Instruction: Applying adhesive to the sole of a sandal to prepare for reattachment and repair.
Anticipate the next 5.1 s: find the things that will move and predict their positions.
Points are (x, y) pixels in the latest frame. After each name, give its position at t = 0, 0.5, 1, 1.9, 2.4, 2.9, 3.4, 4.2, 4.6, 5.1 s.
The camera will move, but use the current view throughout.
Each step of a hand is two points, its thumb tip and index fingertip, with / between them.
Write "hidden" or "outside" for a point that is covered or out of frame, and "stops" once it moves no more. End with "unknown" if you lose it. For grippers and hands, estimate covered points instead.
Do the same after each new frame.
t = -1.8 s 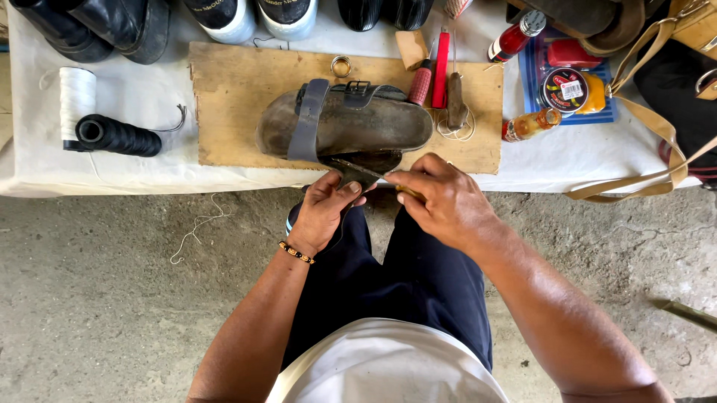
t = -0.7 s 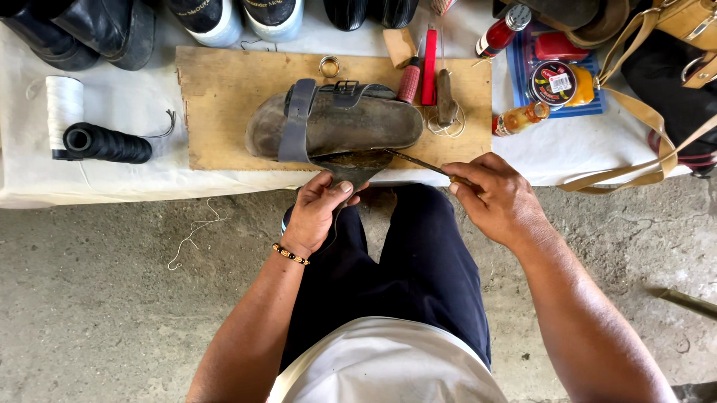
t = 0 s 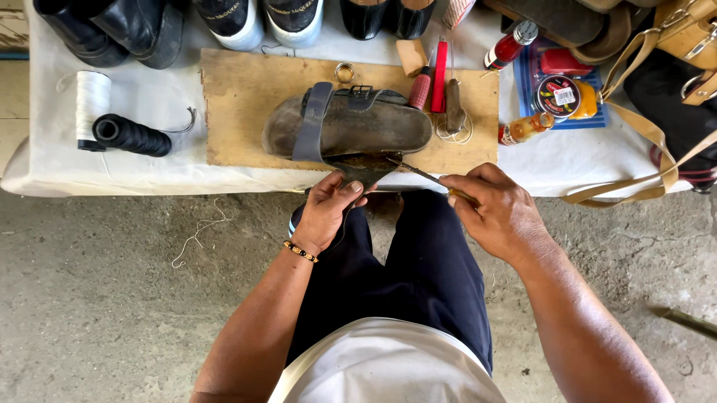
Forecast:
dark buckled sandal: (347, 129) (348, 129) (347, 128) (347, 134) (341, 135) (343, 135) (344, 132) (348, 130) (360, 127) (370, 127)
amber-handled screwdriver: (441, 182) (388, 155) (382, 161) (383, 160) (383, 164) (388, 166) (403, 162) (472, 179) (473, 195) (481, 203)
left hand: (362, 185)/(346, 194) (361, 184)/(359, 190) (354, 183)/(343, 197) (321, 154)/(299, 144) (318, 188)/(305, 181) (319, 188)/(306, 182) (319, 186)/(306, 181) (288, 182)/(290, 155) (346, 109)/(347, 79) (366, 99)/(374, 90)
right hand: (456, 199)/(447, 182) (407, 166)/(393, 154) (393, 171)/(381, 159) (398, 169)/(385, 156) (397, 176)/(385, 161) (403, 177)/(390, 164) (421, 176)/(407, 163) (483, 198)/(471, 179) (477, 209)/(472, 183) (484, 214)/(487, 190)

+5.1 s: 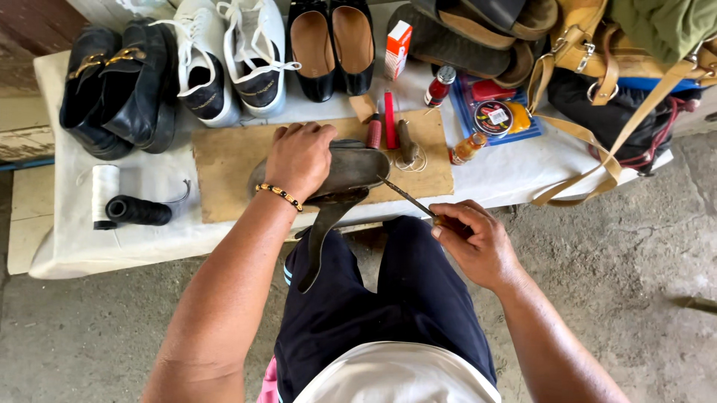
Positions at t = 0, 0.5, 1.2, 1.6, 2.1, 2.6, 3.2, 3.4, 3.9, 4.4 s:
dark buckled sandal: (336, 170) (340, 175) (352, 178) (361, 175) (310, 169) (320, 166) (320, 169) (319, 170) (313, 179) (321, 172)
amber-handled screwdriver: (432, 216) (470, 187) (524, 150) (495, 141) (473, 142) (499, 141) (550, 155) (583, 136) (532, 158) (543, 155)
left hand: (325, 149)/(331, 140) (333, 140)/(339, 136) (352, 147)/(359, 126) (354, 162)/(358, 140) (378, 176)/(380, 155) (366, 197)/(362, 177) (357, 215)/(355, 191) (348, 217)/(349, 194) (314, 223)/(312, 221) (340, 204)/(335, 188)
right hand: (436, 225)/(435, 204) (475, 199)/(474, 174) (541, 161)/(540, 162) (518, 146)/(514, 150) (485, 144)/(495, 139) (515, 141)/(520, 146) (564, 161)/(555, 154) (590, 143)/(579, 132) (555, 165)/(552, 151) (563, 164)/(563, 153)

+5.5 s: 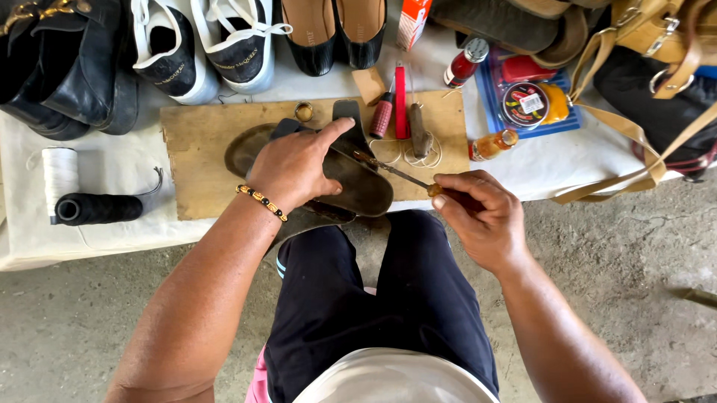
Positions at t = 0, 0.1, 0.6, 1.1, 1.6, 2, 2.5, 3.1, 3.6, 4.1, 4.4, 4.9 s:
amber-handled screwdriver: (428, 187) (420, 183) (404, 171) (390, 167) (394, 165) (373, 155) (388, 171) (383, 167) (382, 168) (408, 181) (453, 189) (577, 169)
right hand: (437, 197)/(442, 180) (429, 191)/(432, 175) (412, 180)/(413, 163) (397, 174)/(397, 159) (402, 169)/(399, 155) (376, 160)/(372, 148) (390, 180)/(388, 162) (390, 170)/(387, 170) (392, 170)/(387, 170) (415, 185)/(410, 183) (464, 196)/(458, 187) (588, 187)/(591, 168)

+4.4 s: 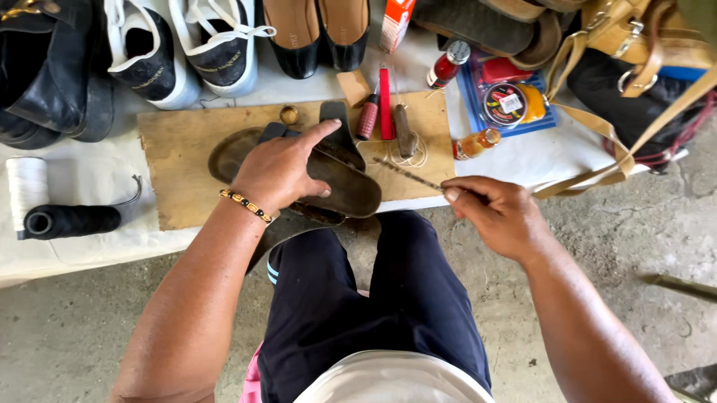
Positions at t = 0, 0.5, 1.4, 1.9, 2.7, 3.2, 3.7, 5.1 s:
amber-handled screwdriver: (439, 188) (558, 164) (495, 136) (519, 134) (659, 140) (423, 182) (403, 182) (394, 178)
right hand: (451, 194)/(445, 186) (569, 181)/(571, 163) (532, 138)/(513, 141) (535, 133)/(528, 146) (660, 159)/(685, 135) (443, 183)/(432, 178) (417, 180)/(409, 180) (401, 183)/(396, 172)

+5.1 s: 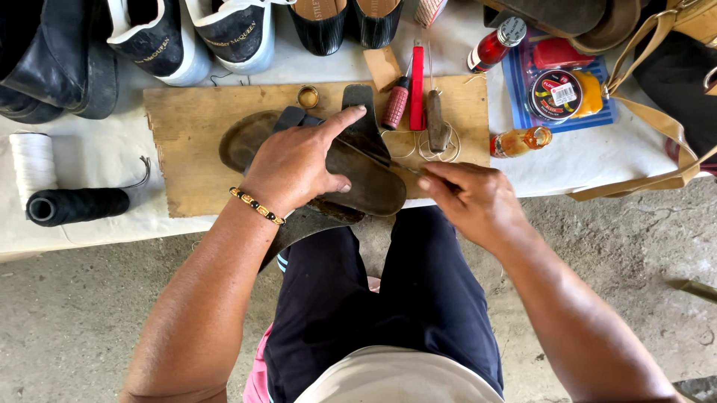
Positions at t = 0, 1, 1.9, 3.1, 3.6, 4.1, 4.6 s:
amber-handled screwdriver: (421, 175) (446, 191) (450, 184) (444, 181) (383, 148) (452, 191) (610, 168)
right hand: (428, 182)/(424, 168) (453, 194)/(450, 180) (455, 187)/(453, 172) (452, 183)/(442, 171) (391, 150)/(386, 137) (458, 198)/(451, 180) (623, 210)/(644, 179)

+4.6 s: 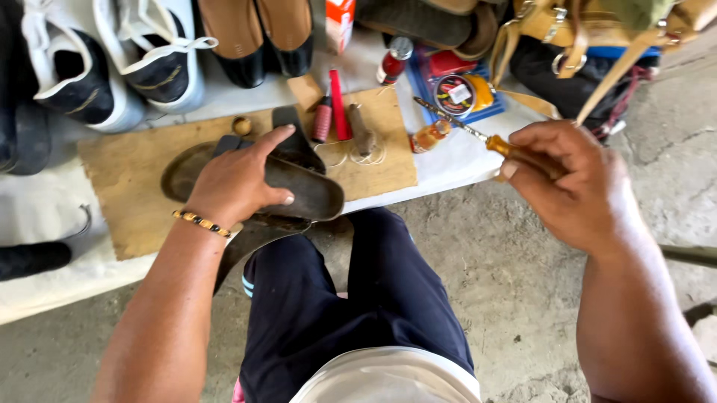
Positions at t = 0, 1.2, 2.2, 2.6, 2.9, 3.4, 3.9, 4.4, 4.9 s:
dark buckled sandal: (272, 177) (272, 178) (272, 180) (270, 179) (269, 185) (271, 185) (270, 185) (269, 193) (270, 194)
amber-handled screwdriver: (490, 141) (461, 114) (547, 126) (390, 187) (373, 189) (374, 186) (373, 200) (374, 205) (329, 210)
left hand: (288, 201)/(289, 127) (287, 193)/(286, 128) (290, 199)/(289, 130) (287, 200)/(279, 131) (273, 152)/(257, 104) (272, 139)/(272, 132) (271, 161)/(272, 145) stops
right hand: (507, 172)/(515, 145) (456, 116)/(463, 102) (540, 126)/(549, 120) (414, 204)/(417, 191) (394, 202)/(397, 190) (393, 198)/(397, 186) (390, 213)/(387, 197) (390, 213)/(376, 200) (346, 229)/(330, 214)

